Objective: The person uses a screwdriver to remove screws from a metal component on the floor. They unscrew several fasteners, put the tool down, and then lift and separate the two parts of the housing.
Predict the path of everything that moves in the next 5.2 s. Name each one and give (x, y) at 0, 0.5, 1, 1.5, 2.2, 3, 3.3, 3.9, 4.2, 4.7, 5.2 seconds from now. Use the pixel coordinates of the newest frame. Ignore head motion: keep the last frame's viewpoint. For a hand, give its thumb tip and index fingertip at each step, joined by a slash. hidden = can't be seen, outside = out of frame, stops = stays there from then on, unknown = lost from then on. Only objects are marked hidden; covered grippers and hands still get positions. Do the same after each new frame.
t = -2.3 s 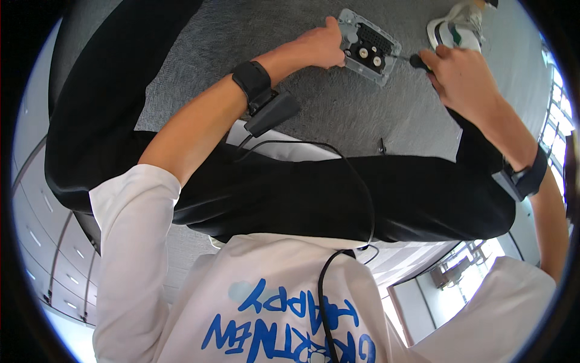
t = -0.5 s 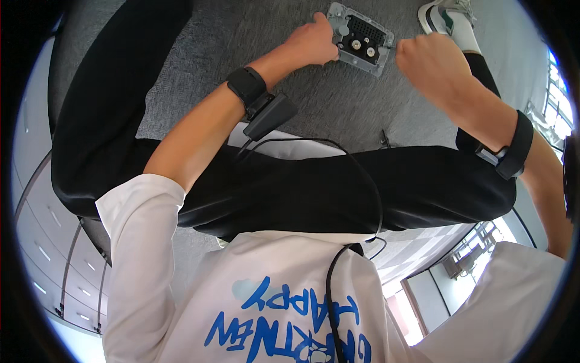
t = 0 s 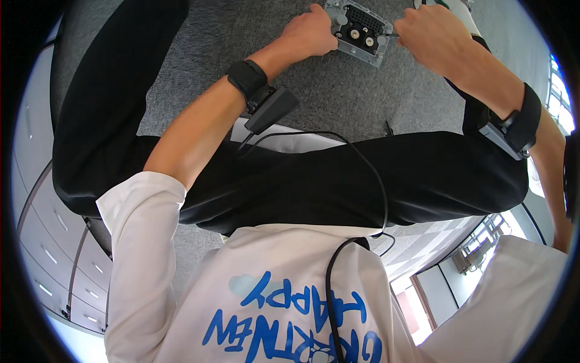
black and yellow screwdriver: (401, 35) (407, 34) (411, 32) (409, 32) (407, 29) (439, 52) (434, 53) (431, 52) (430, 54) (424, 59) (427, 53)
left hand: (327, 43)/(308, 17) (332, 49)/(307, 18) (332, 50)/(310, 23) (325, 43)/(307, 18) (325, 47)/(306, 19) (318, 46)/(299, 19) (320, 44)/(300, 19) (321, 44)/(299, 18) (318, 43)/(300, 18) (317, 40)/(299, 16) (313, 22)/(299, 4)
right hand: (415, 50)/(424, 48) (402, 25)/(422, 22) (436, 43)/(421, 29) (421, 42)/(424, 33) (418, 36)/(419, 28) (456, 59)/(445, 48) (455, 62)/(445, 51) (450, 61)/(442, 52) (446, 61)/(440, 53) (444, 71)/(430, 47) (446, 71)/(432, 47)

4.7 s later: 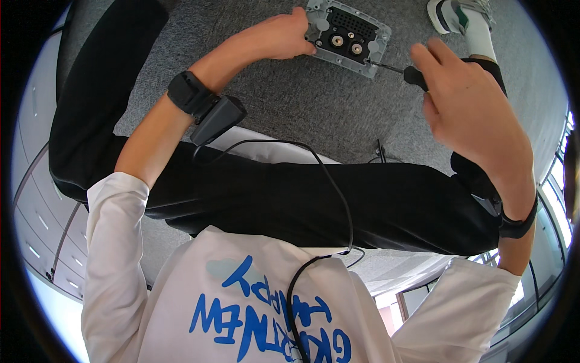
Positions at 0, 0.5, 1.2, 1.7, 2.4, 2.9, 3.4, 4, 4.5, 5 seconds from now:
black and yellow screwdriver: (414, 76) (416, 69) (428, 69) (428, 69) (429, 79) (437, 71) (441, 79) stops
left hand: (309, 48)/(295, 21) (303, 29)/(294, 8) (414, 88)/(442, 60) (410, 78)/(426, 52) (420, 93)/(446, 68) (415, 87)/(437, 57) (415, 93)/(434, 53) (420, 107)/(444, 68) (425, 106)/(451, 86) (420, 100)/(446, 74)
right hand: (436, 92)/(422, 63) (437, 92)/(420, 63) (434, 60)/(458, 37) (438, 83)/(462, 65) (445, 95)/(476, 77) (431, 110)/(458, 89) (441, 101)/(462, 84) (452, 96)/(464, 79) (443, 98)/(459, 85) (445, 102)/(462, 87)

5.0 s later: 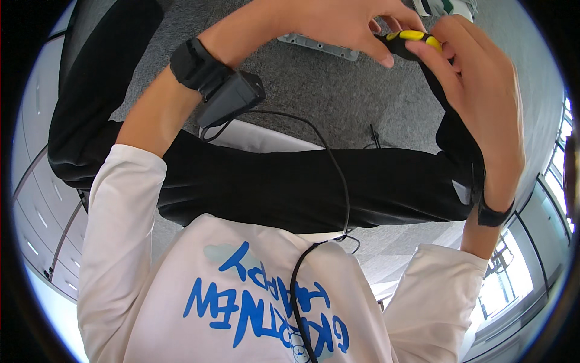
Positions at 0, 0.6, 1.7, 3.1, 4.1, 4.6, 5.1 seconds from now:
black and yellow screwdriver: (405, 43) (397, 41) (407, 43) (392, 39) (393, 43) (387, 44) (385, 40)
left hand: (390, 62)/(413, 37) (382, 64)/(405, 40) (390, 56)/(408, 34) (364, 40)/(377, 21) (373, 54)/(384, 30) (377, 64)/(396, 38) (370, 53)/(386, 18)
right hand: (413, 58)/(428, 41) (417, 53)/(416, 30) (415, 52)/(438, 44) (398, 41)/(421, 36) (409, 60)/(424, 52) (396, 55)/(420, 40) (404, 60)/(412, 39)

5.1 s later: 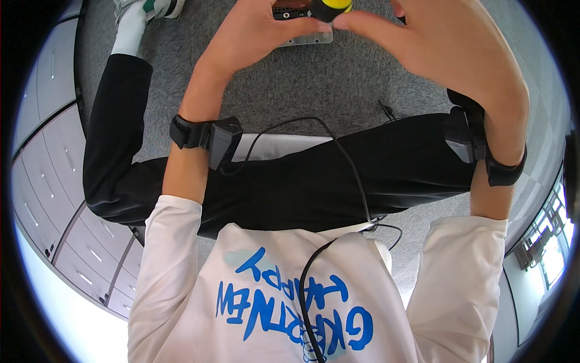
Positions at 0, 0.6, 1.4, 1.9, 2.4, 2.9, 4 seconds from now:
black and yellow screwdriver: (328, 7) (328, 6) (333, 4) (319, 24) (347, 18) (352, 22) (344, 22)
left hand: (329, 28)/outside (332, 31)/outside (332, 29)/outside (296, 32)/outside (269, 40)/(252, 16) (292, 47)/(284, 34) (304, 40)/(314, 41)
right hand: (345, 16)/outside (352, 10)/outside (360, 3)/outside (357, 21)/(334, 2) (384, 15)/(355, 0) (386, 20)/(369, 9) (367, 17)/(361, 13)

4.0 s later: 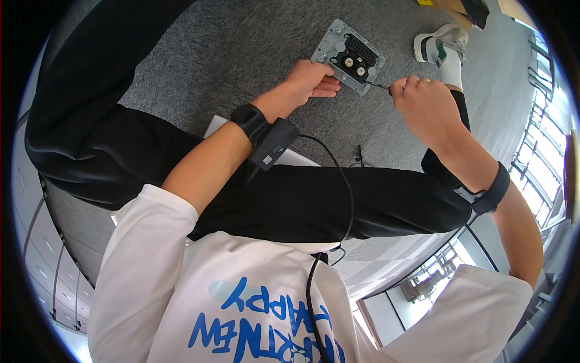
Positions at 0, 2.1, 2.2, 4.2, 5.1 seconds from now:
left hand: (333, 71)/(334, 74) (341, 68)/(347, 77) (341, 68)/(347, 77) (335, 55)/(321, 52) (335, 56)/(324, 50)
right hand: (411, 99)/(410, 94) (408, 111)/(407, 103) (407, 110)/(407, 103) (397, 94)/(398, 84) (397, 90)/(397, 82)

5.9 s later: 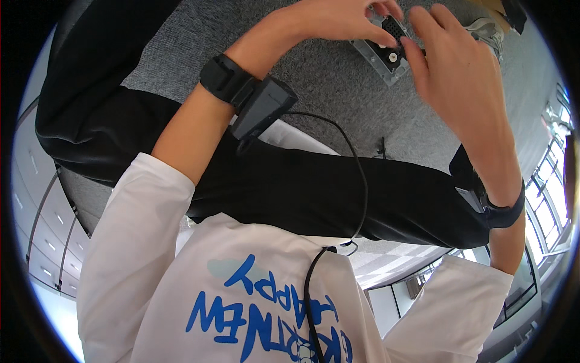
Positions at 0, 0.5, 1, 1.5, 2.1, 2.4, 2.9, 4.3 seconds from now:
black and yellow screwdriver: (405, 43) (426, 48) (428, 42) (423, 41) (439, 47) (435, 50) (435, 46) (429, 34)
left hand: (390, 43)/(390, 16) (416, 58)/(421, 42) (414, 50)/(425, 26) (404, 48)/(431, 31) (414, 55)/(440, 38) (411, 54)/(433, 35) (408, 51)/(432, 35) (398, 21)/(424, 20)
right hand: (413, 48)/(419, 33) (433, 32)/(452, 30) (452, 65)/(462, 40) (442, 53)/(462, 33) (449, 63)/(467, 45) (447, 78)/(460, 60) (456, 74)/(460, 48) (446, 34)/(463, 49)

